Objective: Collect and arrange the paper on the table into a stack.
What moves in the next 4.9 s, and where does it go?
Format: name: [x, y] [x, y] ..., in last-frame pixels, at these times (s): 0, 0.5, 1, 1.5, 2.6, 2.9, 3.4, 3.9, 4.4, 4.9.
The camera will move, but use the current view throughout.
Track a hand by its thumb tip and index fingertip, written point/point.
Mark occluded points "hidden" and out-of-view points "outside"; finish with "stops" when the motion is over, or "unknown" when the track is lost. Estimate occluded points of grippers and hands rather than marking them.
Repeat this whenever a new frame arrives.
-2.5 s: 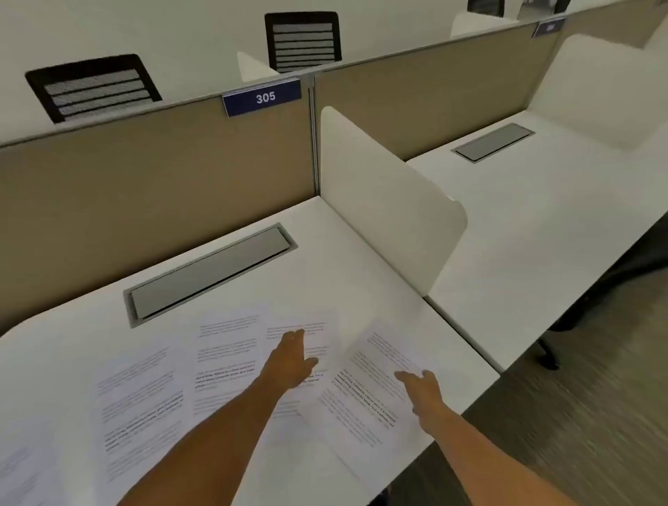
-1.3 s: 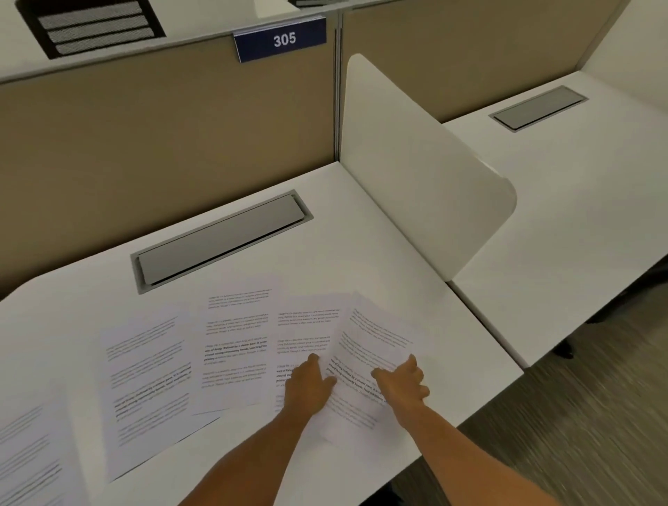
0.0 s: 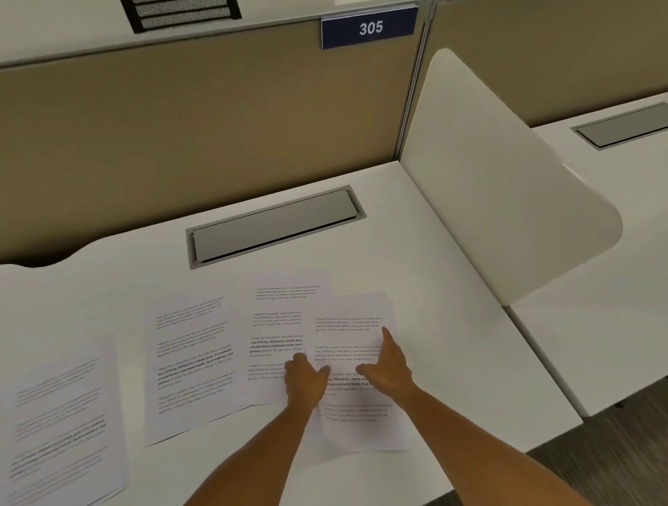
printed paper sheet: [355, 370] [340, 360] [330, 357] [313, 351] [311, 342] [290, 343] [228, 369] [191, 369] [197, 363] [189, 367]
printed paper sheet: [282, 336] [282, 336] [272, 324] [297, 278] hidden hidden hidden hidden hidden hidden
left hand: [330, 367]/[304, 358] [317, 355]/[288, 343] [285, 337]/[248, 331] [295, 335]/[266, 328] [293, 329]/[289, 317] [267, 331]/[261, 321] [193, 362]/[189, 355] [155, 362]/[150, 366] [171, 354]/[151, 357] [171, 358]/[152, 358]
right hand: [356, 368]/[384, 328] [341, 358]/[372, 319] [341, 353]/[379, 331] [323, 342]/[355, 322] [332, 315]/[370, 305] [325, 327]/[325, 321] [265, 345]/[262, 336] [228, 341]/[231, 332] [217, 349]/[234, 326] [195, 355]/[202, 341]

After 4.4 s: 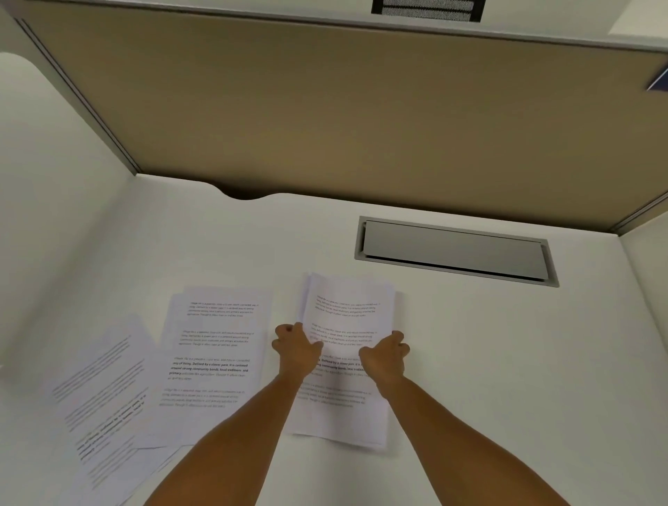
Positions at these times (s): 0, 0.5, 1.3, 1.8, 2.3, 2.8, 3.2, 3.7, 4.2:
printed paper sheet: [342, 361] [338, 364] [294, 395] [224, 407] [201, 373] [214, 375] [196, 370] [171, 369] [206, 373]
left hand: [322, 339]/[300, 330] [323, 344]/[301, 332] [259, 381]/[253, 366] [187, 383]/[187, 374] [167, 351]/[169, 355] [181, 351]/[174, 348] [181, 352]/[170, 347] [134, 322]/[173, 336] [178, 338]/[182, 333]
right hand: [366, 358]/[385, 342] [350, 357]/[356, 343] [339, 369]/[351, 351] [266, 391]/[262, 375] [238, 366]/[240, 361] [231, 356]/[268, 354] [217, 352]/[220, 348] [164, 345]/[178, 331] [233, 357]/[241, 346]

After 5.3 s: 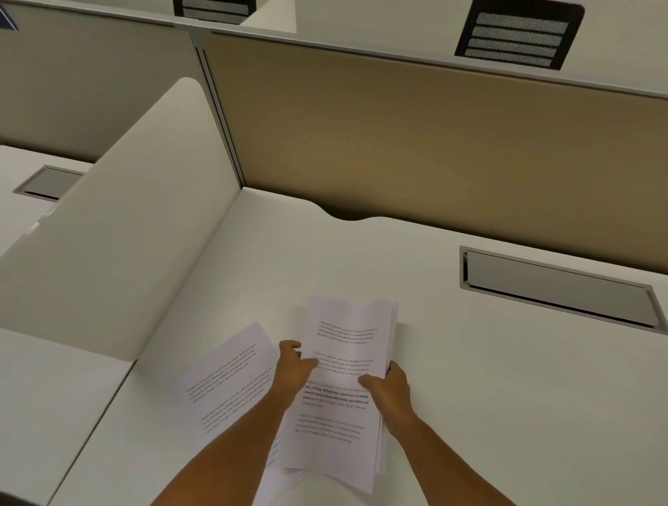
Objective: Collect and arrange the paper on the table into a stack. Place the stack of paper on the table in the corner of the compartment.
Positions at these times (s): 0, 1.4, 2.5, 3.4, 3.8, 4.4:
printed paper sheet: [337, 391] [251, 421] [251, 440] [374, 413] [486, 412] [509, 441]
left hand: [318, 361]/[303, 346] [207, 423]/[202, 425] [208, 436]/[189, 435] [350, 429]/[333, 391] [458, 409]/[437, 386] [481, 439]/[463, 404]
right hand: [359, 380]/[369, 368] [271, 393]/[276, 379] [269, 421]/[262, 402] [408, 420]/[404, 390] [515, 421]/[520, 414] [538, 455]/[541, 433]

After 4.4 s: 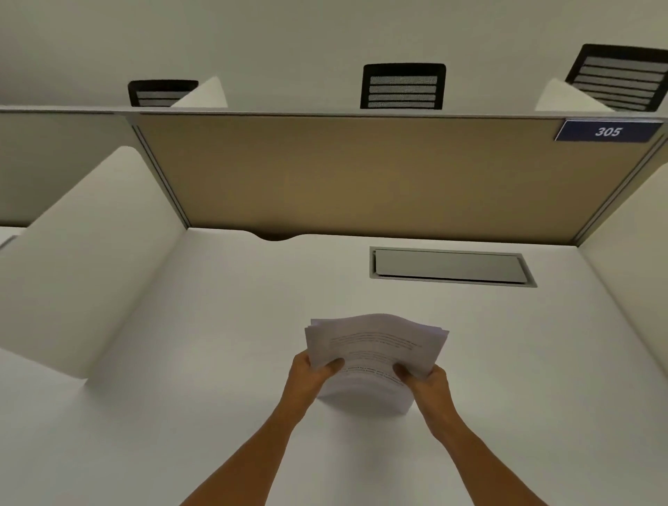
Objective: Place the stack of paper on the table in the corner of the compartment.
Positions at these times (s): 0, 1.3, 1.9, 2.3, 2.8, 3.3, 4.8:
printed paper sheet: [371, 361] [369, 366] [373, 366] [372, 358] [367, 373] [364, 367] [363, 375]
left hand: [345, 359]/[336, 341] [338, 374]/[339, 364] [345, 336]/[351, 328] [326, 337]/[329, 340] [315, 357]/[319, 355] [310, 365]/[312, 355] [310, 382]/[310, 369]
right hand: [393, 367]/[397, 353] [392, 366]/[392, 361] [381, 339]/[374, 336] [419, 352]/[416, 347] [419, 383]/[417, 368] [413, 374]/[413, 361] [409, 392]/[407, 379]

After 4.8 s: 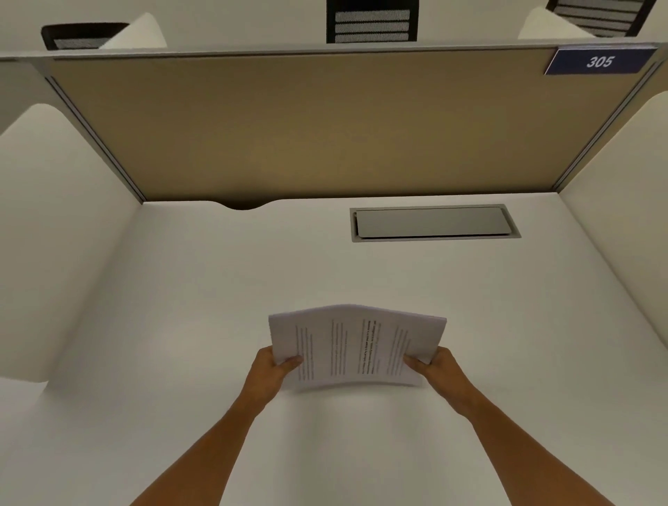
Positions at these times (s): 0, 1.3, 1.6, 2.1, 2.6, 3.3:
printed paper sheet: [355, 346] [292, 330] [287, 334] [249, 305] [185, 270] [158, 248]
left hand: [300, 360]/[299, 346] [261, 255]/[262, 248] [209, 252]/[222, 251] [199, 312]/[205, 314] [144, 275]/[146, 281] [122, 252]/[123, 257]
right hand: [404, 358]/[402, 345] [342, 302]/[330, 301] [328, 304]/[317, 305] [286, 289]/[281, 289] [218, 264]/[216, 264] [187, 247]/[181, 248]

